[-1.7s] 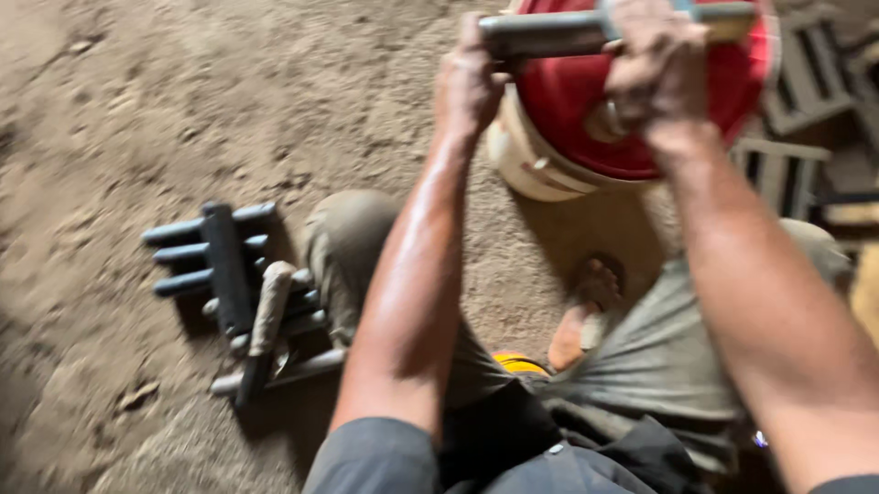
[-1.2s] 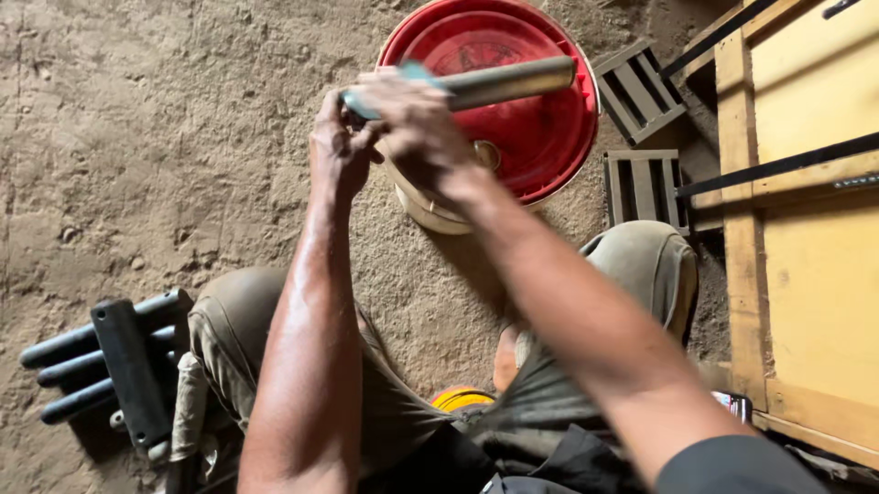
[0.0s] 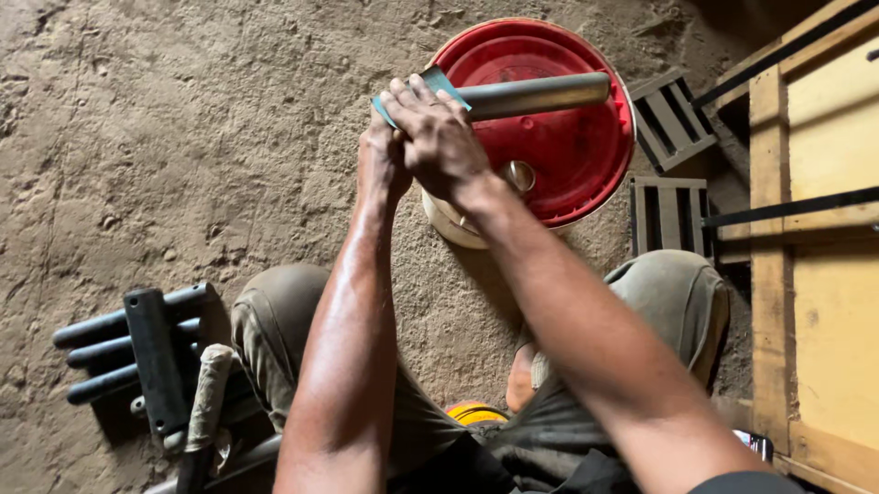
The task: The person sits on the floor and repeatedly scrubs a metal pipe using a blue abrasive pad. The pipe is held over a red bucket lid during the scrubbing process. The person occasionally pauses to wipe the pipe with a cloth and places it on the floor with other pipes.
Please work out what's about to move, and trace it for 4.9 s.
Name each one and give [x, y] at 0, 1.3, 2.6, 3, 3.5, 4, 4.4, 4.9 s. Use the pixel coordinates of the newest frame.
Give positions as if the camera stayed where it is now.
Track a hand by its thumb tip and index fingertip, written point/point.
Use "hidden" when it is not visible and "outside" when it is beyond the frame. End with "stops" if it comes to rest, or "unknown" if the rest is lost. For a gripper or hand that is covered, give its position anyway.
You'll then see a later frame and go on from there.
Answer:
blue abrasive pad: [420, 100] [536, 78] [600, 89] [476, 87] [425, 104] [472, 92] [612, 83] [550, 88]
left hand: [406, 114]/[400, 105] [411, 116]/[387, 105] [413, 114]/[392, 100] [407, 119]/[393, 105] [411, 123]/[400, 108] [419, 123]/[397, 113] [432, 127]/[399, 116] [436, 134]/[403, 115]
right hand: [415, 94]/[403, 90] [510, 81]/[511, 80] [565, 74]/[564, 78] [457, 82]/[452, 85] [400, 106]/[401, 111] [453, 100]/[454, 116] [589, 73]/[578, 80] [512, 94]/[509, 108]

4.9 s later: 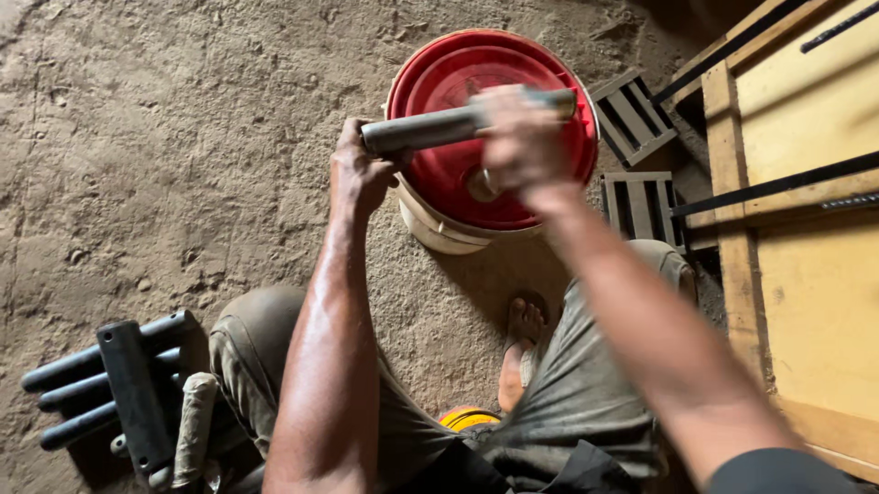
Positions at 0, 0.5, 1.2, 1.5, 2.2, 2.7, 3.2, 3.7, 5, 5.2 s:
blue abrasive pad: [515, 104] [439, 121] [533, 105] [415, 117] [440, 113] [415, 123] [416, 118] [471, 112] [406, 125] [468, 112]
left hand: [409, 152]/[376, 134] [402, 147]/[373, 134] [404, 146]/[375, 136] [397, 146]/[374, 136] [394, 138]/[373, 129] [386, 138]/[371, 134] [387, 147]/[364, 131] [388, 141]/[363, 127] [382, 140]/[366, 136] [389, 146]/[363, 138]
right hand: [480, 111]/[477, 123] [428, 133]/[422, 125] [507, 106]/[501, 112] [408, 131]/[401, 115] [416, 127]/[421, 122] [395, 131]/[398, 128] [418, 124]/[410, 116] [457, 106]/[451, 112] [380, 131]/[372, 127] [444, 119]/[435, 117]

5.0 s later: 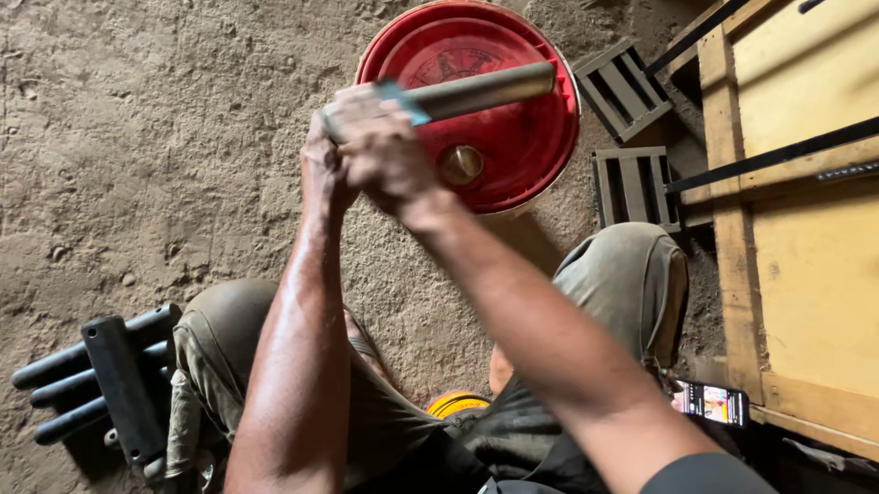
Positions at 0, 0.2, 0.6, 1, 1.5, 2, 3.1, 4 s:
gray metal pipe: [439, 100] [441, 97] [447, 95] [443, 99] [444, 95] [445, 97] [443, 90] [402, 82]
blue abrasive pad: [380, 107] [447, 89] [438, 89] [543, 77] [524, 74] [476, 85] [422, 92] [499, 76]
left hand: [362, 124]/[345, 121] [369, 130]/[341, 123] [372, 130]/[345, 125] [377, 127]/[346, 124] [372, 125]/[346, 123] [353, 116]/[340, 101] [352, 127]/[335, 105] [295, 100]/[334, 109]
right hand: [352, 116]/[345, 112] [421, 98]/[413, 97] [387, 105]/[385, 102] [508, 67]/[502, 73] [499, 81]/[493, 71] [448, 85]/[443, 82] [408, 91]/[406, 85] [471, 97]/[463, 56]

